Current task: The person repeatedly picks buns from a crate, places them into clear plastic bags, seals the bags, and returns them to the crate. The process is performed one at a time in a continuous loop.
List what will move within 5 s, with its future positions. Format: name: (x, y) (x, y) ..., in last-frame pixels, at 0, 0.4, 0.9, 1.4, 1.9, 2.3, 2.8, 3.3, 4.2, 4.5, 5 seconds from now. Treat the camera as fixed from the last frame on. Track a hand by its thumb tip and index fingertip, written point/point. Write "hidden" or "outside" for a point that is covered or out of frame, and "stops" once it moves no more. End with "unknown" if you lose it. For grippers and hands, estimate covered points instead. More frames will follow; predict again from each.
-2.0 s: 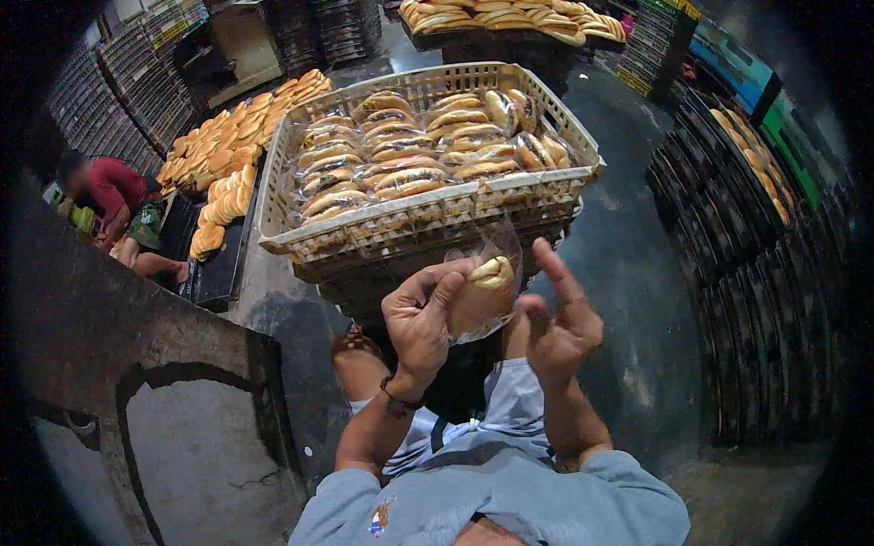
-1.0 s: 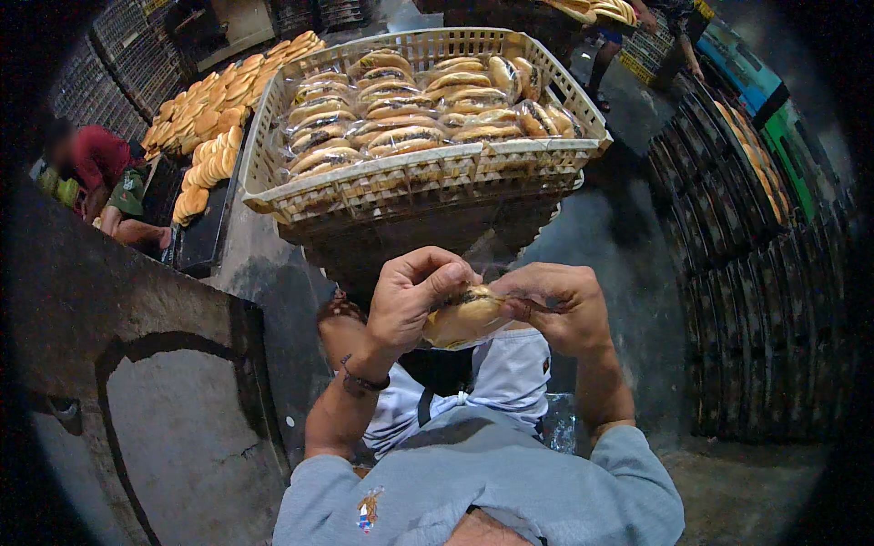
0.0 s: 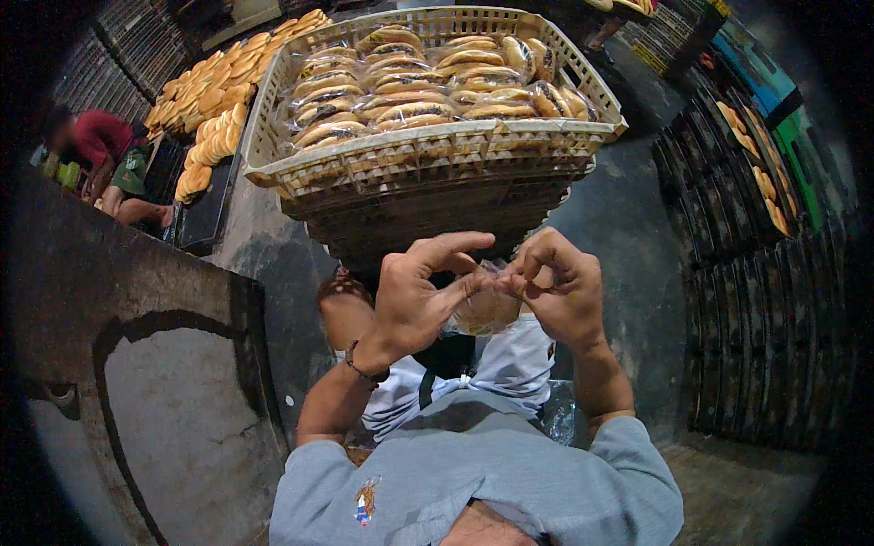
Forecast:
filled bun in clear plastic bag: (486, 303) (482, 293) (398, 284) (379, 305) (374, 288) (420, 307) (380, 331) (373, 336) (467, 257) (467, 257) (464, 268)
strip of clear tape: hidden hidden hidden hidden hidden hidden hidden (528, 336) (563, 286) (496, 267) (470, 261)
left hand: (486, 283)/(486, 246) (469, 276)/(474, 253) (389, 259)/(369, 230) (383, 335)/(376, 325) (357, 274)/(372, 269) (385, 258)/(419, 264) (365, 272)/(398, 280) (360, 277)/(394, 282) (460, 233)/(471, 214) (461, 241)/(461, 206) (448, 249)/(454, 209)
right hand: (505, 280)/(521, 273) (495, 279)/(493, 258) (416, 269)/(406, 249) (398, 326)/(402, 315) (393, 270)/(395, 249) (580, 248)/(579, 234) (526, 319)/(528, 324) (527, 340)/(528, 346) (618, 300)/(575, 244) (584, 355)/(491, 285) (505, 318)/(473, 255)

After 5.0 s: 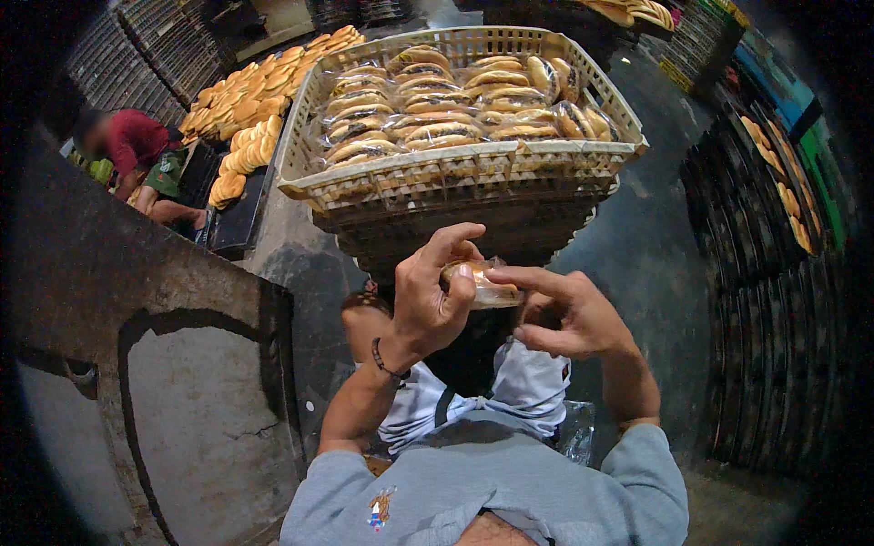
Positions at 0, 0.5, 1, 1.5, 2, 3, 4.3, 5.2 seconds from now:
filled bun in clear plastic bag: (483, 285) (489, 262) (534, 188) (507, 40) (496, 54) (495, 65) stops
filled bun in clear plastic bag: (496, 63) (496, 63) (496, 63) (496, 63) (492, 54) (482, 31) (469, 226) (478, 254)
strip of clear tape: (489, 278) (485, 250) hidden hidden hidden hidden hidden hidden
left hand: (467, 266)/(475, 227) (457, 224)/(477, 242) (453, 198)/(502, 201) (506, 282)/(508, 272) (493, 278)/(494, 265) (489, 270)/(490, 253) (450, 247)/(432, 188) (475, 259)/(461, 180)
right hand: (521, 335)/(492, 272) (512, 311)/(484, 283) (528, 248)/(565, 177) (535, 51)/(525, 36) (517, 45)/(502, 44) (514, 12)/(518, 10) (528, 228)/(528, 230) (525, 303)/(509, 301)

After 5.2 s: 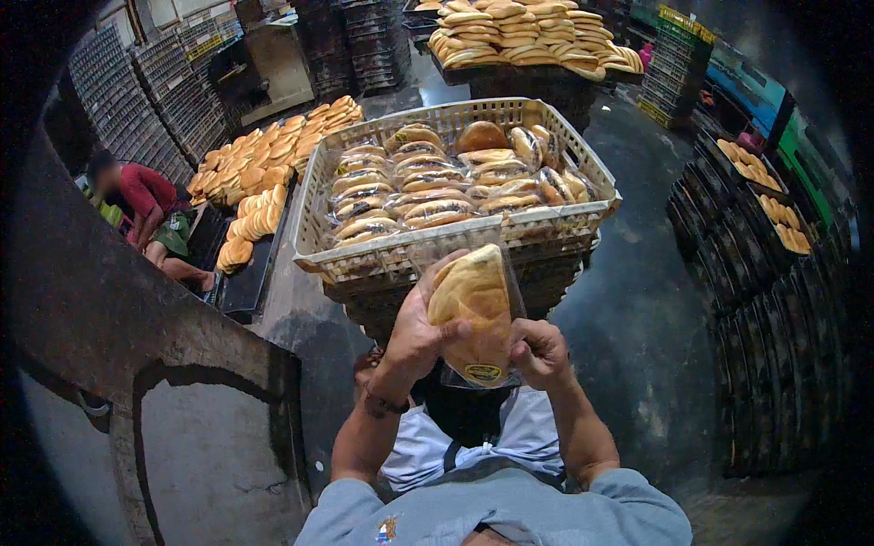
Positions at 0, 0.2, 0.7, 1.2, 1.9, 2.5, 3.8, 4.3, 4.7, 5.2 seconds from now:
filled bun in clear plastic bag: (474, 314) (472, 299) (477, 295) (492, 305) (491, 342) (490, 386) (496, 371) (439, 342) (382, 367) (393, 377)
left hand: (470, 318)/(456, 251) (488, 330)/(456, 254) (488, 330)/(464, 259) (498, 346)/(504, 288) (468, 303)/(481, 302) (497, 354)/(498, 353) (487, 342)/(484, 301) (430, 321)/(423, 312) (375, 328)/(354, 310) (396, 396)/(390, 391)
right hand: (516, 352)/(503, 352) (541, 296)/(518, 292) (530, 268)/(532, 259) (502, 321)/(528, 258) (514, 330)/(518, 303) (513, 383)/(501, 361) (500, 347)/(502, 324) (456, 325)/(447, 312) (405, 330)/(391, 322) (412, 389)/(413, 377)

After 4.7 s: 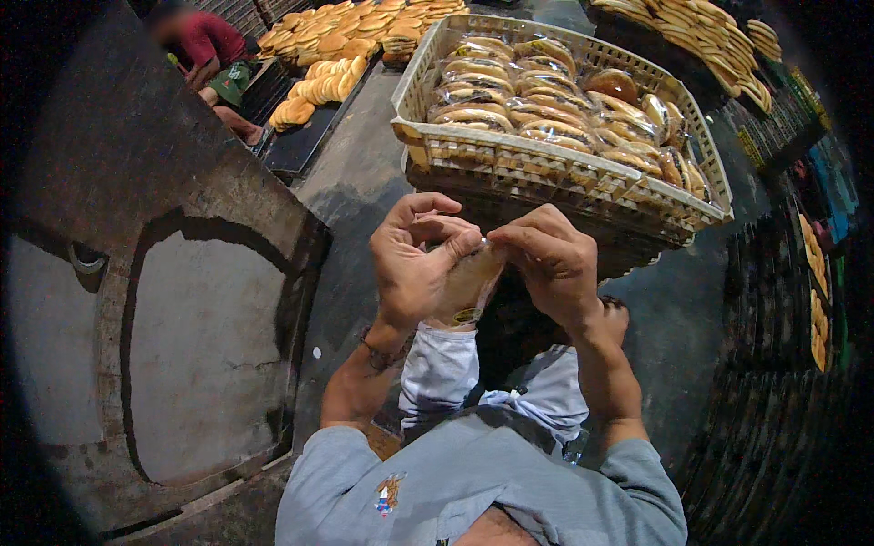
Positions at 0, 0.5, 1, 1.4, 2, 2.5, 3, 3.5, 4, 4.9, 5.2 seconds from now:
filled bun in clear plastic bag: (464, 284) (462, 297) (458, 293) (509, 322) (477, 344) (482, 344) (490, 341) (540, 308) (555, 250) (567, 271) (573, 287)
strip of clear tape: hidden hidden hidden hidden hidden (570, 371) (588, 365) (620, 354) (610, 295) (609, 244) (597, 277)
left hand: (478, 237)/(459, 208) (462, 321)/(458, 314) (463, 282)/(462, 266) (489, 267)/(508, 280) (466, 277)/(486, 294) (474, 280)/(491, 298) (483, 279)/(496, 295) (538, 261)/(544, 262) (558, 226)/(562, 209) (563, 243)/(578, 220) (565, 263)/(583, 221)
right hand: (507, 252)/(499, 237) (483, 319)/(489, 306) (477, 287)/(482, 269) (612, 287)/(610, 270) (570, 353)/(570, 358) (572, 371)/(571, 376) (564, 381)/(566, 386) (662, 346)/(647, 316) (683, 377)/(639, 287) (661, 362)/(634, 229) (633, 346)/(628, 220)

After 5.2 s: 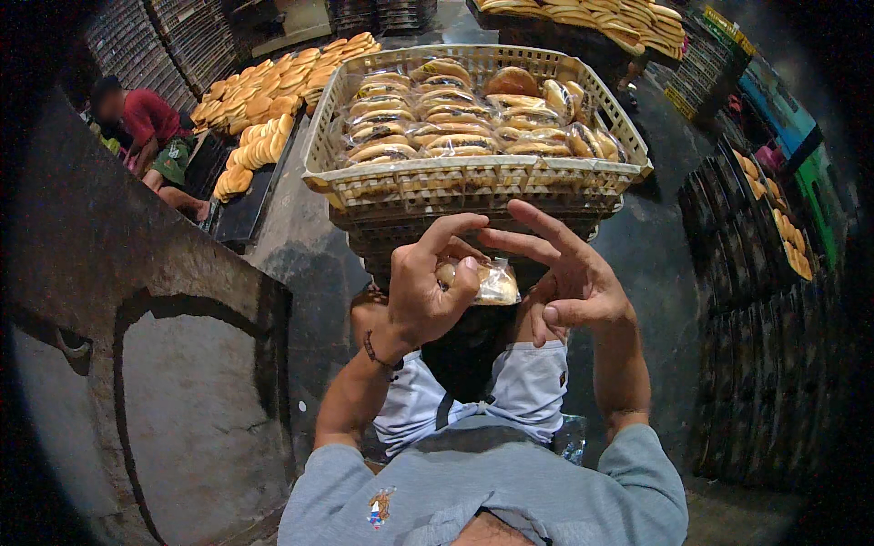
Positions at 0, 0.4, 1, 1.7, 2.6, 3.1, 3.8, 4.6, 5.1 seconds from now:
filled bun in clear plastic bag: (482, 281) (480, 293) (473, 281) (483, 259) (575, 154) (543, 53) (505, 87) stops
strip of clear tape: (496, 265) (494, 285) (479, 276) hidden hidden hidden hidden hidden hidden
left hand: (466, 261)/(477, 218) (462, 281)/(471, 229) (447, 261)/(460, 235) (443, 221)/(471, 223) (547, 282)/(552, 208) (475, 304)/(482, 278) (477, 289)/(478, 273) (470, 306)/(472, 286) (468, 311)/(473, 289)
right hand: (550, 318)/(517, 204) (528, 319)/(505, 276) (518, 302)/(503, 261) (503, 305)/(486, 270) (589, 188)/(614, 149) (568, 68)/(570, 44) (541, 121)/(500, 92) (545, 124)/(505, 85) (545, 120)/(514, 95)

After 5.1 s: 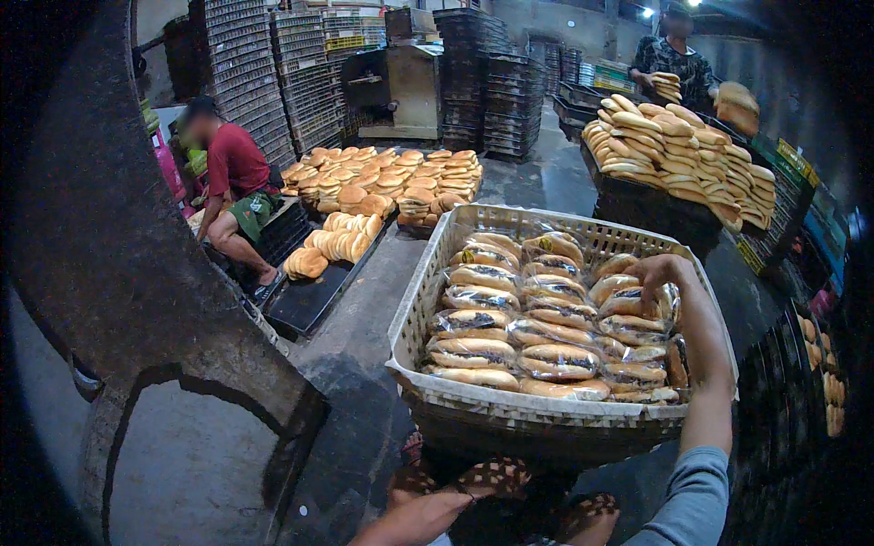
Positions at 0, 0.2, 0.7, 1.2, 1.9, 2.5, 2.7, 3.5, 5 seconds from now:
filled bun in clear plastic bag: (634, 329) (634, 329) (635, 325) (665, 300) (569, 503) (562, 506) (557, 502) (600, 530) outside
left hand: (511, 497)/(522, 477) (509, 499)/(521, 479) (497, 507)/(513, 487) (526, 499)/(543, 475) (560, 510)/(559, 453) (548, 502)/(551, 442) (545, 502)/(548, 438) outside/(586, 477) (563, 543)/(571, 528)
right hand: (647, 323)/(621, 285) (639, 302)/(630, 276) (665, 328)/(662, 320) (687, 264)/(692, 260) (684, 444)/(692, 424) (606, 482)/(594, 483) (605, 491)/(584, 498) (584, 535)/(651, 472) (577, 540)/(580, 536)

